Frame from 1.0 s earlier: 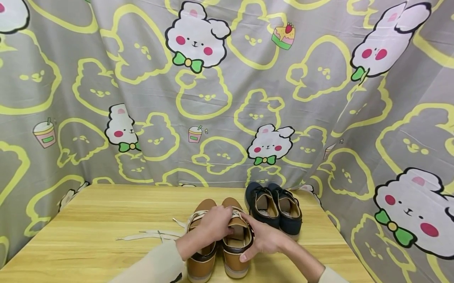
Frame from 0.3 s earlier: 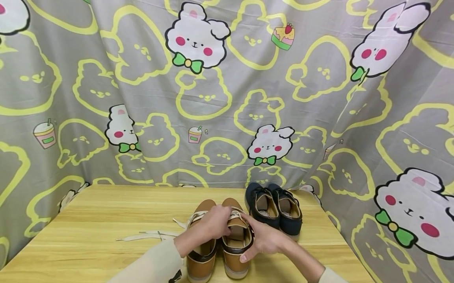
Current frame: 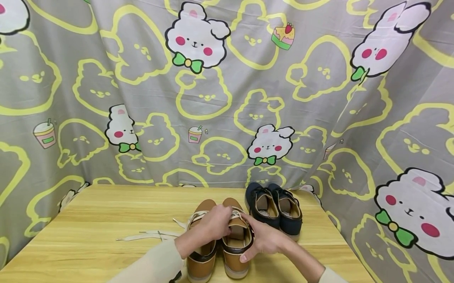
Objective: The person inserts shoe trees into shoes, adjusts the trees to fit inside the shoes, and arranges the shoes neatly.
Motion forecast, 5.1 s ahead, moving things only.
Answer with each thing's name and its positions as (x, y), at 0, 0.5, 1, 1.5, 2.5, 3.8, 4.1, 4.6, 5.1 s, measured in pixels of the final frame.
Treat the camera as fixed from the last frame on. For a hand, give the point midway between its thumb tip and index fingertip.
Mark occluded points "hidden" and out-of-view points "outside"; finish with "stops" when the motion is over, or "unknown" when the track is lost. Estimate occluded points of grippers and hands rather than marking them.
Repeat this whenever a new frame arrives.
brown leather shoe with cream laces: (201, 242) (201, 242) (201, 242) (201, 242) (203, 238) (204, 239) (206, 238) (205, 236) (208, 220)
brown leather shoe with cream laces: (236, 238) (236, 238) (236, 238) (236, 238) (235, 238) (233, 240) (232, 239) (234, 238) (234, 220)
left hand: (229, 226) (229, 224) (229, 224) (231, 224) (198, 220) (198, 231) (196, 229) (197, 226) (198, 210)

